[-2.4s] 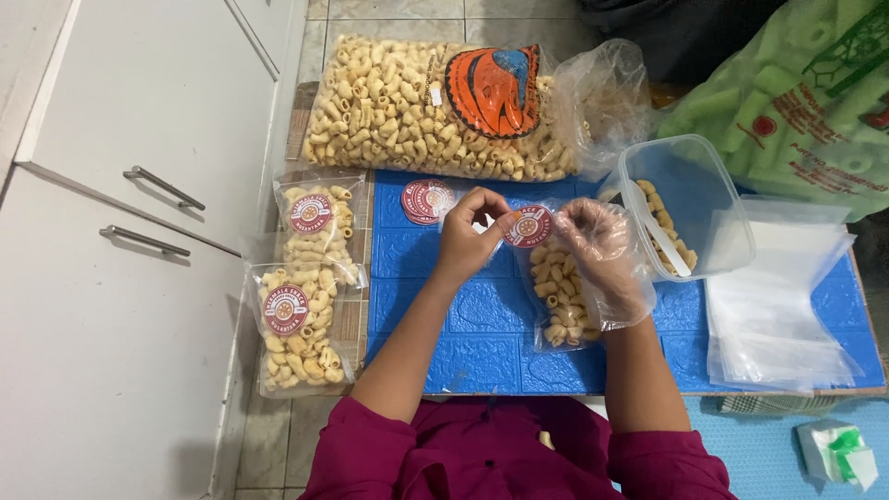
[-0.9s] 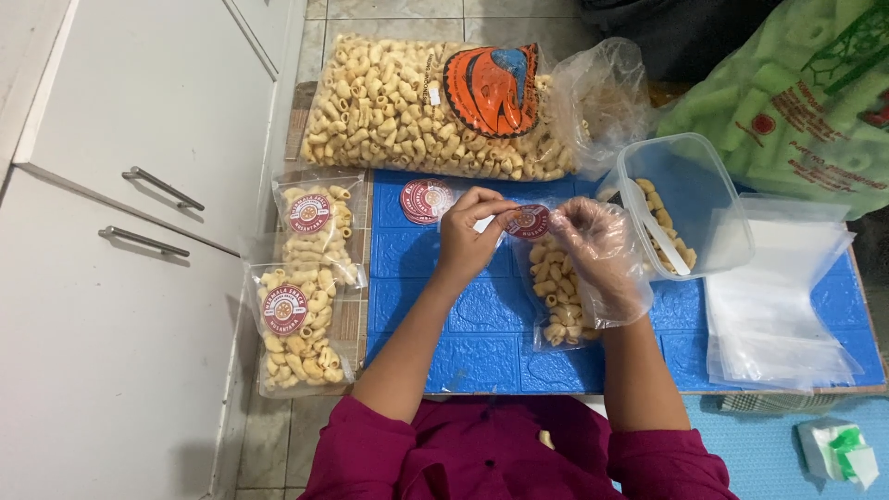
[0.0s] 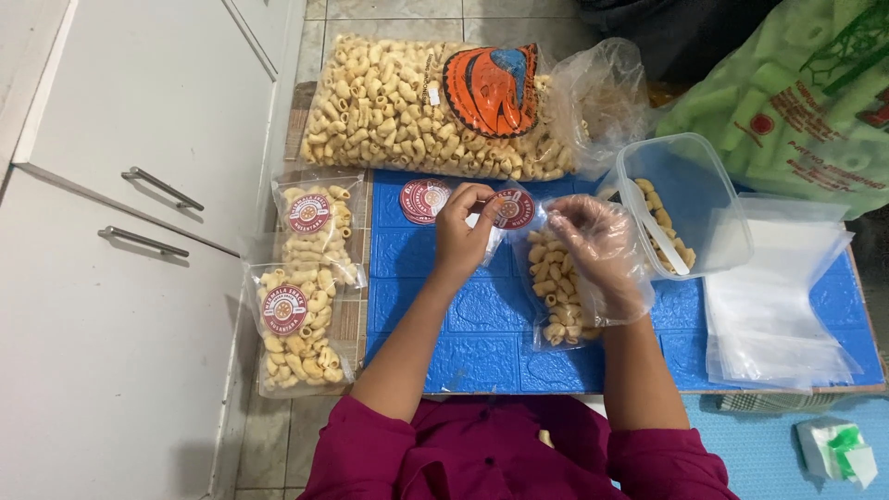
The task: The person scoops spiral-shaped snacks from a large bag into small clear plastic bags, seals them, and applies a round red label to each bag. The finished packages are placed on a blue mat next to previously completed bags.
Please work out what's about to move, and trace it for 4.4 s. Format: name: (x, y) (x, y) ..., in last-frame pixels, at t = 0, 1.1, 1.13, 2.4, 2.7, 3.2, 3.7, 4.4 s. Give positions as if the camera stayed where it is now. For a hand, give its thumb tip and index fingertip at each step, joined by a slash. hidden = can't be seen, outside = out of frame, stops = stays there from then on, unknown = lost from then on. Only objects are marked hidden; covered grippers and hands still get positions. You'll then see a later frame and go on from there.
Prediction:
round red label: (513, 208) (524, 221) (525, 220) (528, 222) (528, 222) (531, 226) (533, 231) (543, 237)
small empty clear plastic sleeve: (495, 229) (498, 229) (499, 229) (503, 222) (502, 223) (502, 225) (497, 226) (457, 222)
left hand: (499, 198)/(497, 203) (513, 218)/(500, 213) (514, 217)/(501, 213) (517, 213)/(516, 196) (514, 213)/(511, 202) (514, 215)/(514, 207) (518, 219)/(518, 210) (516, 214)/(513, 191)

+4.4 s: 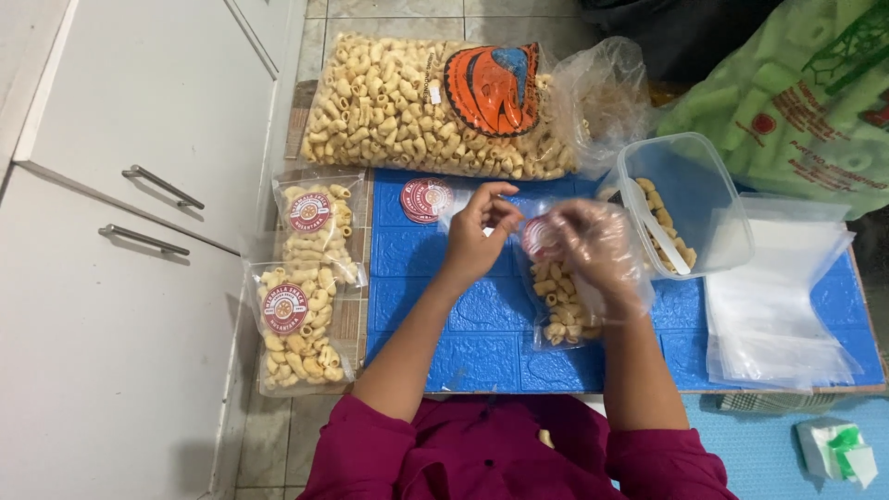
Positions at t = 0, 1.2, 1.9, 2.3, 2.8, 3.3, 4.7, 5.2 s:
round red label: (543, 236) (604, 212) (581, 215) (580, 220) (586, 213) (632, 194) (561, 182) (558, 188)
small clear bag of snacks: (561, 283) (551, 257) (532, 206) (529, 212) (531, 210) (532, 211) (537, 220) (535, 221)
left hand: (517, 214)/(513, 190) (514, 222)/(512, 207) (509, 209)/(474, 163) (550, 257)/(491, 167) (544, 254)/(489, 175) (542, 250)/(488, 176) (548, 252)/(501, 176) (546, 249)/(499, 174)
right hand: (543, 223)/(538, 223) (634, 193)/(631, 195) (597, 194)/(594, 199) (591, 198)/(590, 204) (603, 202)/(605, 203) (626, 191)/(664, 190) (606, 164)/(585, 168) (593, 165)/(580, 175)

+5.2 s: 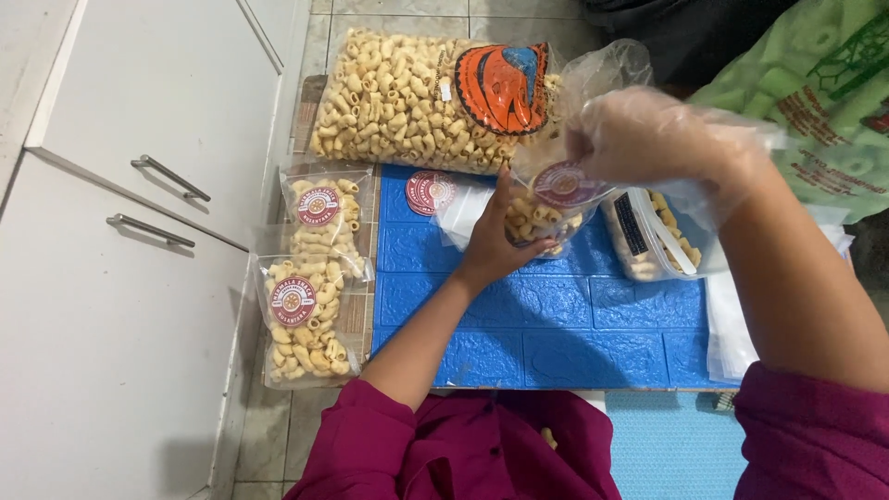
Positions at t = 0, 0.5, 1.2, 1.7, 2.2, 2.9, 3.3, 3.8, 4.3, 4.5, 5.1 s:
round red label: (564, 183) (552, 198) (558, 206) (554, 217) (550, 225) (547, 230) (543, 233) (543, 235) (543, 236) (541, 236) (537, 230)
left hand: (549, 245)/(504, 170) (559, 247)/(506, 169) (550, 234)/(502, 170) (559, 260)/(522, 179) (556, 252)/(523, 182) (564, 265)/(522, 169) (566, 265)/(524, 170) (565, 263)/(523, 170) (561, 259)/(520, 171) (563, 259)/(523, 173) (543, 238)/(507, 173)
right hand: (599, 161)/(585, 172) (567, 178)/(562, 189) (589, 163)/(599, 175) (596, 187)/(594, 185) (579, 204)/(576, 199) (577, 212)/(582, 202) (573, 226)/(571, 213) (572, 215)/(578, 206) (563, 223)/(574, 212) (566, 220)/(586, 211) (586, 176)/(621, 114)

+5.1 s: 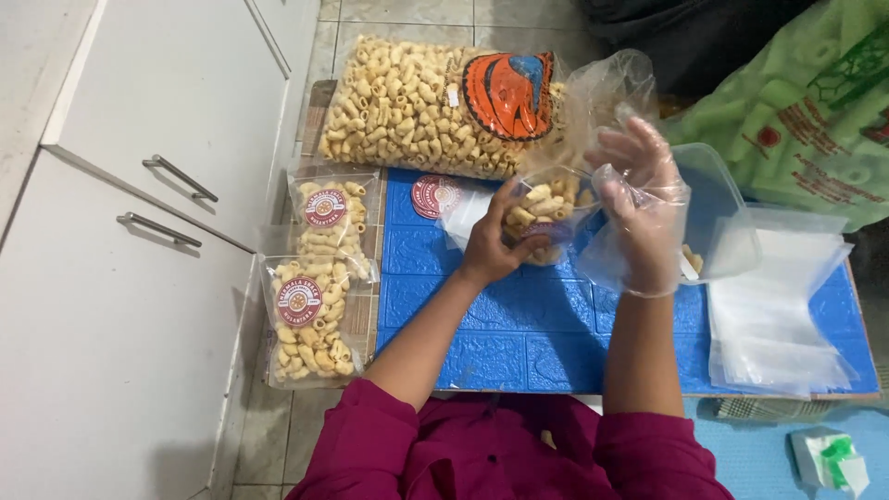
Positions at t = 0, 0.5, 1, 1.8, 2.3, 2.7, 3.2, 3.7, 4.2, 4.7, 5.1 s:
round red label: (546, 233) (536, 243) (523, 251) (523, 255) (521, 255) (518, 252) (521, 252) (518, 255) stops
small clear bag of snacks: (545, 212) (539, 219) (522, 230) (520, 232) (519, 234) (519, 233) (522, 232) (518, 235) stops
left hand: (551, 242)/(517, 177) (539, 226)/(525, 189) (537, 234)/(523, 178) (541, 238)/(529, 188) (543, 230)/(531, 190) (534, 225)/(526, 197) (535, 223)/(529, 200) (531, 224)/(525, 205) (530, 221)/(523, 207) (526, 217)/(519, 211) (525, 217)/(519, 214)
right hand: (599, 179)/(633, 119) (585, 179)/(594, 172) (554, 206)/(574, 165) (564, 211)/(570, 203) (602, 203)/(568, 179) (551, 213)/(562, 199) (560, 200)/(564, 205) (548, 209)/(553, 207) (541, 205)/(549, 202) (535, 202)/(557, 188) (527, 205)/(555, 184)

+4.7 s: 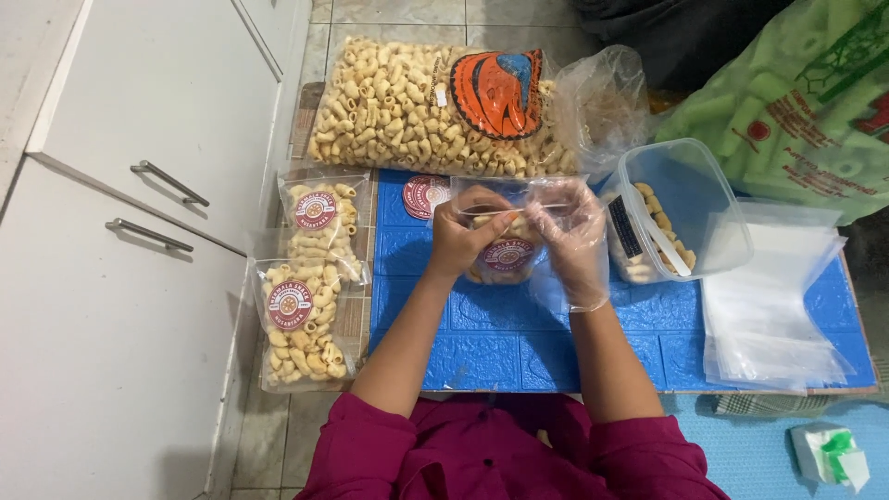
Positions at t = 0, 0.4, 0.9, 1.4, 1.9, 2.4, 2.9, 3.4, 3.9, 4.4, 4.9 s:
round red label: (507, 254) (504, 256) (507, 255) (507, 251) (510, 249) (509, 244) (508, 242) (507, 249) (511, 246) (504, 244) (502, 235)
left hand: (515, 216)/(508, 210) (514, 216)/(508, 214) (514, 217)/(508, 213) (509, 214)/(504, 209) (492, 198)/(504, 205) (497, 200)/(487, 201) (493, 194)/(487, 196) (512, 210)/(501, 211) (484, 193)/(499, 200) (459, 184)/(485, 186) (450, 187)/(471, 184)
right hand: (523, 201)/(545, 187) (515, 204)/(543, 183) (517, 210)/(549, 183) (551, 194)/(568, 176) (550, 194)/(577, 172) (554, 190)/(584, 172) (551, 190)/(579, 172) (518, 206)/(529, 197) (534, 194)/(542, 202) (508, 232)/(504, 192) (502, 224)/(509, 207)

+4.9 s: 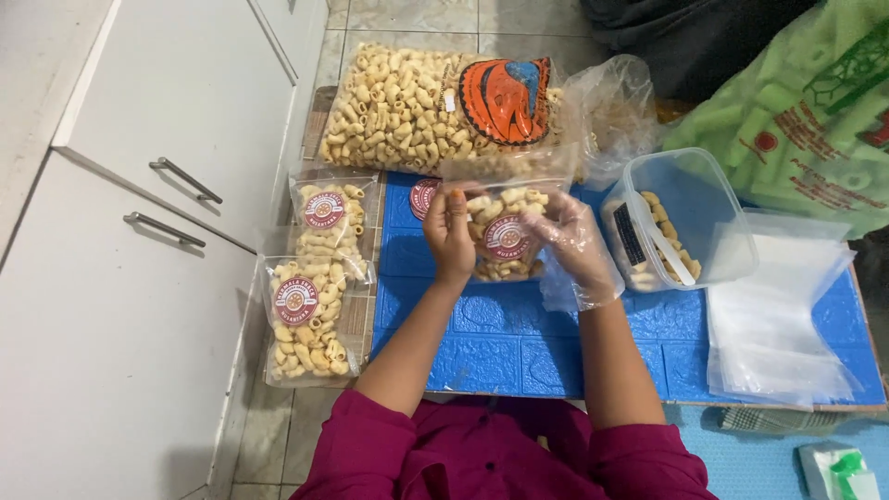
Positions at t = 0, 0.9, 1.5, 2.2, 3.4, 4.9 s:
round red label: (506, 237) (530, 207) (473, 225) (407, 178) (392, 181) (400, 166)
small clear bag of snacks: (507, 222) (532, 196) (476, 210) (405, 159) (394, 169) (403, 162)
labeled clear bag of snacks: (332, 224) (332, 224) (332, 224) (332, 224) (328, 202) (327, 173)
labeled clear bag of snacks: (308, 318) (308, 318) (304, 310) (303, 304) (268, 297) (268, 297)
left hand: (456, 189)/(477, 187) (437, 301)/(431, 277) (363, 337)/(283, 288) (354, 319)/(280, 281) (302, 213)/(277, 188) (279, 167)/(279, 164)
right hand: (505, 226)/(513, 210) (554, 191)/(558, 174) (494, 205)/(496, 188) (403, 163)/(418, 141) (402, 167)/(415, 142) (448, 130)/(473, 88)

